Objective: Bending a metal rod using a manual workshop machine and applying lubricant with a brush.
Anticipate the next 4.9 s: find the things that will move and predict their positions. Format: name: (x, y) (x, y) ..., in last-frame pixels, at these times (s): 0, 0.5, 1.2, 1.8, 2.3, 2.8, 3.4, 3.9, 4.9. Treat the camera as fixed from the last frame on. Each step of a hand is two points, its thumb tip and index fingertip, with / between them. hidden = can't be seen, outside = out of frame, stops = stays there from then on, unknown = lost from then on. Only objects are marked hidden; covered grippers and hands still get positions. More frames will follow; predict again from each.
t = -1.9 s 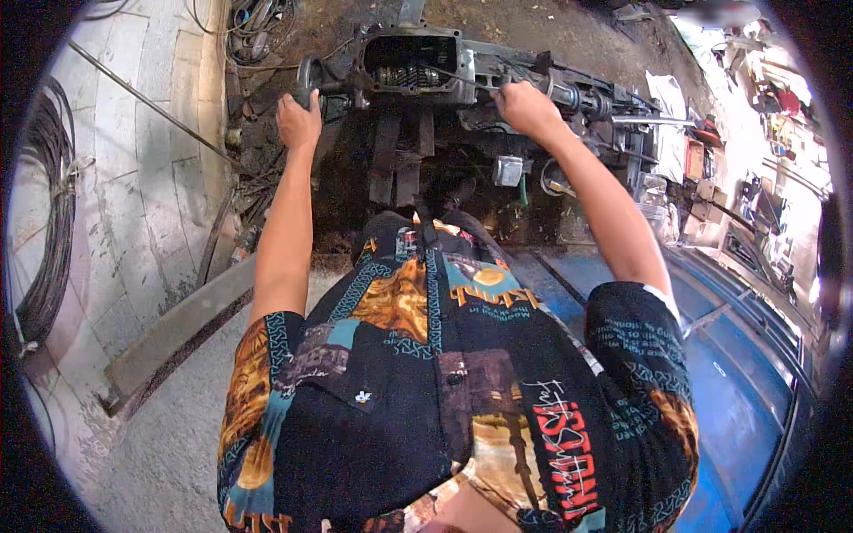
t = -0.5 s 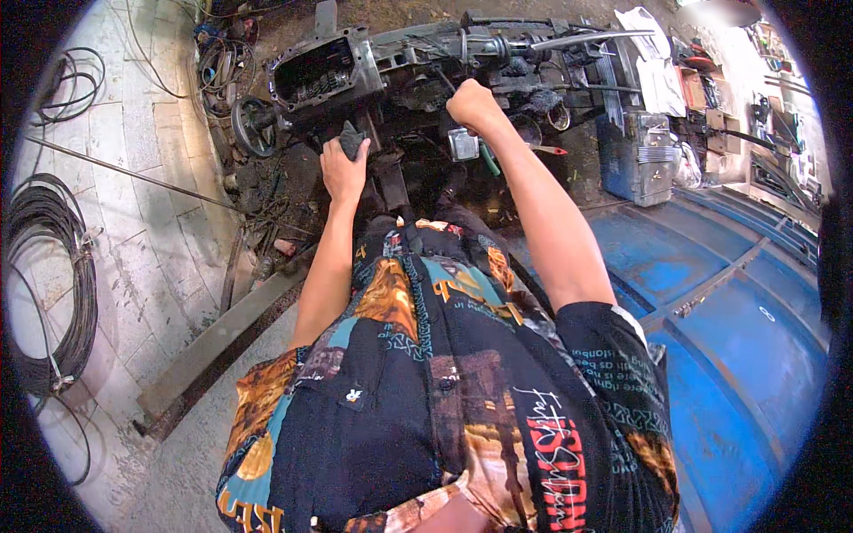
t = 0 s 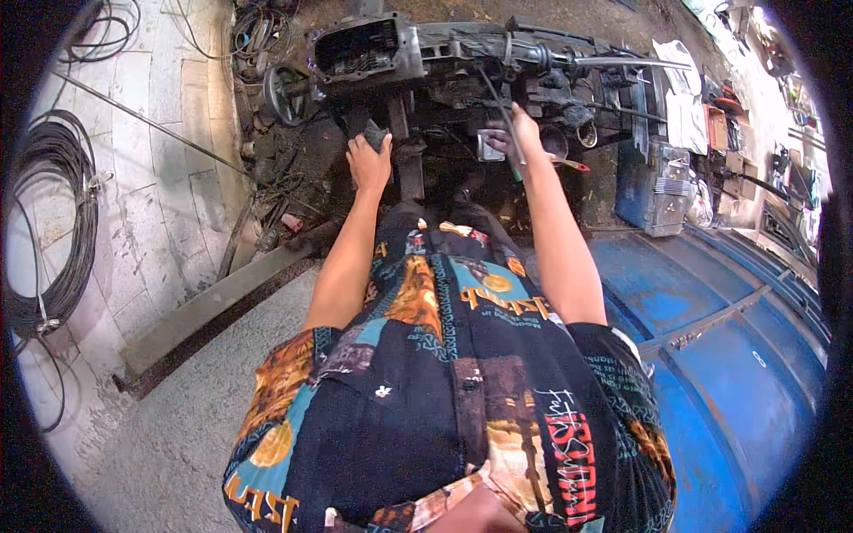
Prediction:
long thick steel rod: (632, 61) (632, 61) (632, 61) (632, 61) (632, 61) (632, 61) (605, 43) (598, 43) (593, 44)
green-handled lever: (514, 167) (514, 167) (514, 167) (514, 167) (514, 167) (498, 156) (493, 149) (483, 150) (478, 149)
dark rag: (375, 135) (362, 121) (365, 117) (353, 121) hidden hidden hidden hidden hidden
left hand: (389, 137)/(360, 136) (379, 123)/(351, 116) (373, 125)/(355, 110) (425, 153)/(418, 131) (493, 167)/(482, 166) (494, 156)/(492, 160) (493, 147)/(485, 142) (481, 153)/(475, 146) (476, 150)/(469, 145)
right hand: (512, 104)/(492, 115) (396, 157)/(403, 147) (407, 157)/(414, 151) (455, 152)/(461, 137) (538, 141)/(541, 127) (576, 119)/(577, 109) (589, 51)/(595, 31) (596, 51)/(589, 32) (594, 47)/(583, 32)

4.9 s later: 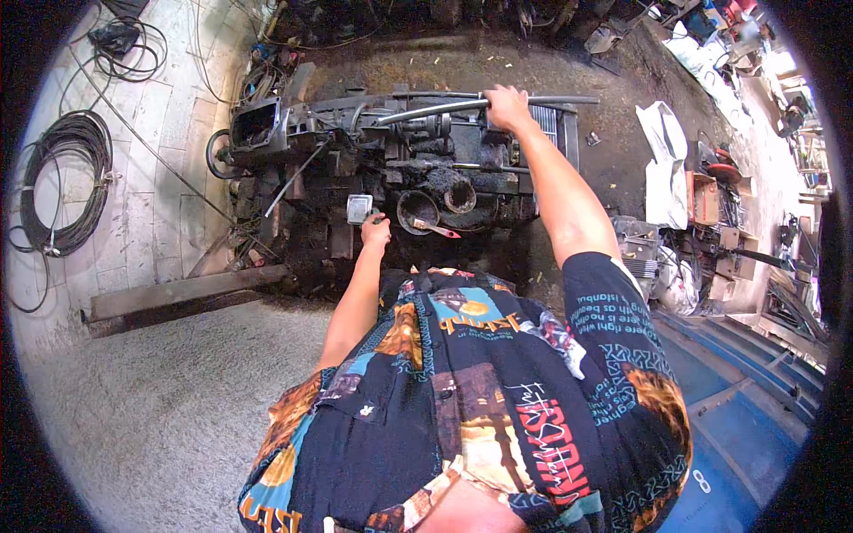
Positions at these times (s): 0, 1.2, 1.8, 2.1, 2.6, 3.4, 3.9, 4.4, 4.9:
right hand: (493, 107)/(484, 93) (499, 107)/(492, 95) (498, 106)/(489, 93) (496, 104)/(489, 91) (497, 104)/(491, 91) (476, 94)/(486, 81) (466, 99)/(472, 85) stops

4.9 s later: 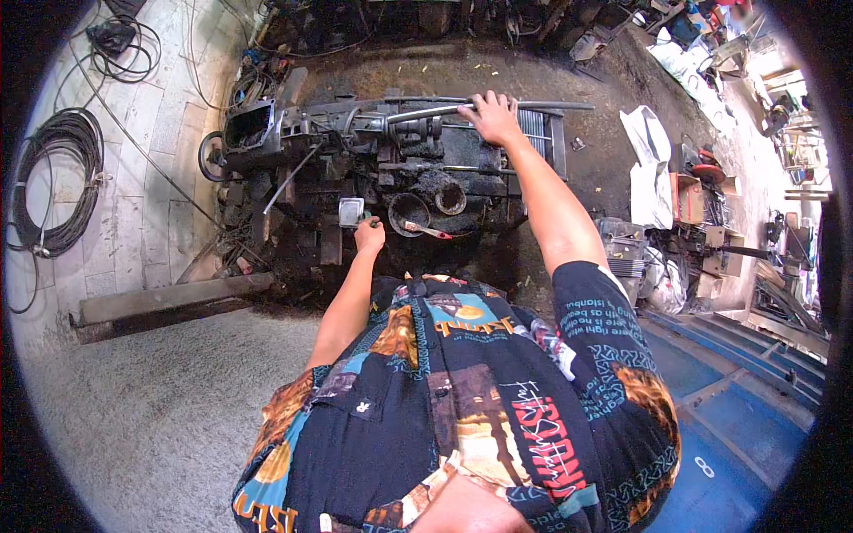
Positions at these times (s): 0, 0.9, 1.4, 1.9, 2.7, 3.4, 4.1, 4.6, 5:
right hand: (460, 111)/(473, 98) (461, 111)/(477, 98) (460, 111)/(477, 97) (459, 111)/(476, 97) (462, 112)/(479, 98) (463, 111)/(480, 98) (494, 117)/(491, 99) (504, 106)/(501, 104) (504, 106)/(500, 103)

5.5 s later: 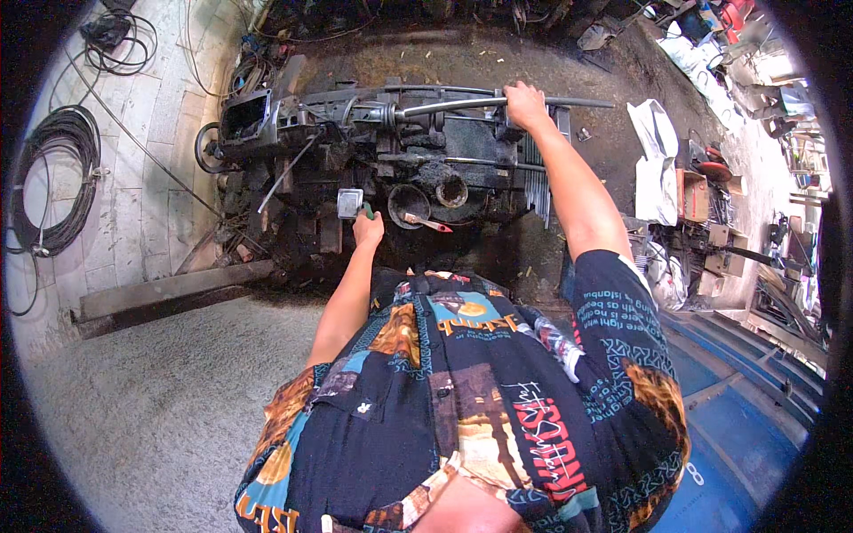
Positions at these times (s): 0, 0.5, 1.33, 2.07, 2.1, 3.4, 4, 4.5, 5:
long thick steel rod: (507, 101) (506, 101) (507, 101) (509, 101) (509, 101) (524, 107) (518, 103) (503, 102) (402, 129)
green-handled lever: (368, 212) (368, 212) (366, 212) (367, 212) (367, 212) (301, 253) stops
left hand: (378, 212)/(365, 210) (377, 212)/(366, 210) (376, 212)/(363, 210) (376, 213)/(363, 210) (376, 213)/(363, 210) (375, 237)/(355, 231) (442, 120)/(427, 91) (440, 119)/(419, 112) (334, 156)/(312, 157)
right hand: (513, 101)/(508, 96) (515, 103)/(509, 97) (515, 102)/(510, 98) (517, 103)/(512, 96) (517, 103)/(512, 96) (535, 109)/(536, 103) (561, 116)/(580, 99) (587, 112)/(575, 119) (526, 95)/(515, 114)

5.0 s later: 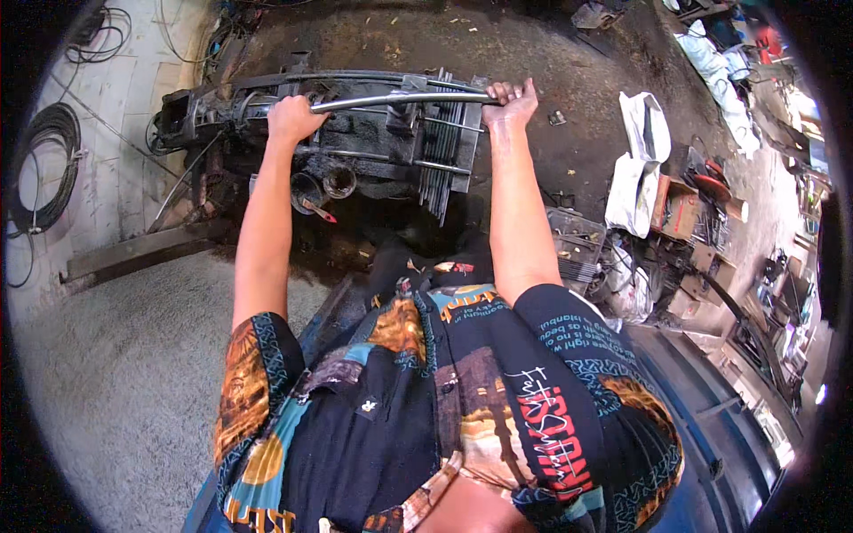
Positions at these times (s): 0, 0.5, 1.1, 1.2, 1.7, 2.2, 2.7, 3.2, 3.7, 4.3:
long thick steel rod: (400, 97) (400, 108) (398, 105) (399, 111) (404, 110) (401, 117) (404, 84) (406, 97) stops
left hand: (326, 115)/(303, 114) (316, 120)/(304, 123) (324, 122)/(319, 120) (323, 126)/(319, 123) (387, 190)/(381, 204) (274, 238)/(301, 226) (228, 186)/(254, 173) (275, 160)/(293, 158) (319, 188)/(326, 188) (320, 217)/(334, 221)
right hand: (532, 80)/(518, 96) (542, 88)/(542, 102) (555, 81)/(556, 99) (552, 79)/(554, 98) outside (337, 156)/(368, 156) (397, 114)/(430, 96) (438, 131)/(435, 113) (447, 121)/(442, 114) (446, 128)/(443, 117)

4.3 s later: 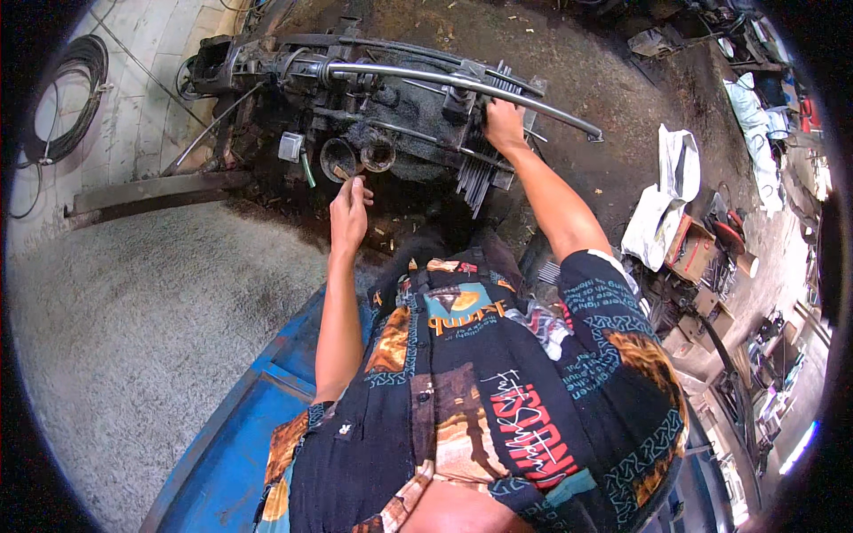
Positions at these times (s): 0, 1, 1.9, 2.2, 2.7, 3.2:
thin steel rod: (513, 123) (500, 177) (353, 127) (407, 115) (475, 74) (560, 56)
left hand: (356, 179)/(367, 185) (368, 151)/(379, 155) (305, 166)/(326, 169) (299, 167)/(321, 169) (253, 78)/(305, 40) unknown
right hand: (489, 116)/(488, 106) (524, 206)/(525, 200) (364, 134)/(359, 124) (402, 122)/(403, 113) (509, 86)/(507, 80) (598, 72)/(591, 73)

